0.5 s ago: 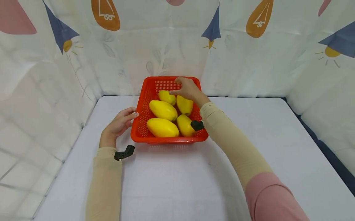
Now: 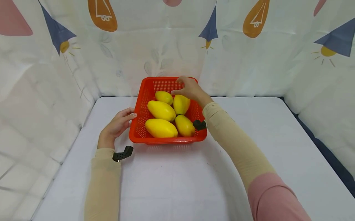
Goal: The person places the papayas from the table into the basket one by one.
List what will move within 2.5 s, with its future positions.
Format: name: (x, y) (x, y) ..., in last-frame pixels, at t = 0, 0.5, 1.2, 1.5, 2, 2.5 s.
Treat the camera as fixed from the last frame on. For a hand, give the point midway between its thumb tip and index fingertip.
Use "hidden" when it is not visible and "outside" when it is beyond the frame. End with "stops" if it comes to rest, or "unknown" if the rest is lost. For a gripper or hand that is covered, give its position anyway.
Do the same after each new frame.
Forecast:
right hand: (168, 86) (170, 86) (170, 85) (172, 86) (178, 86) (185, 88)

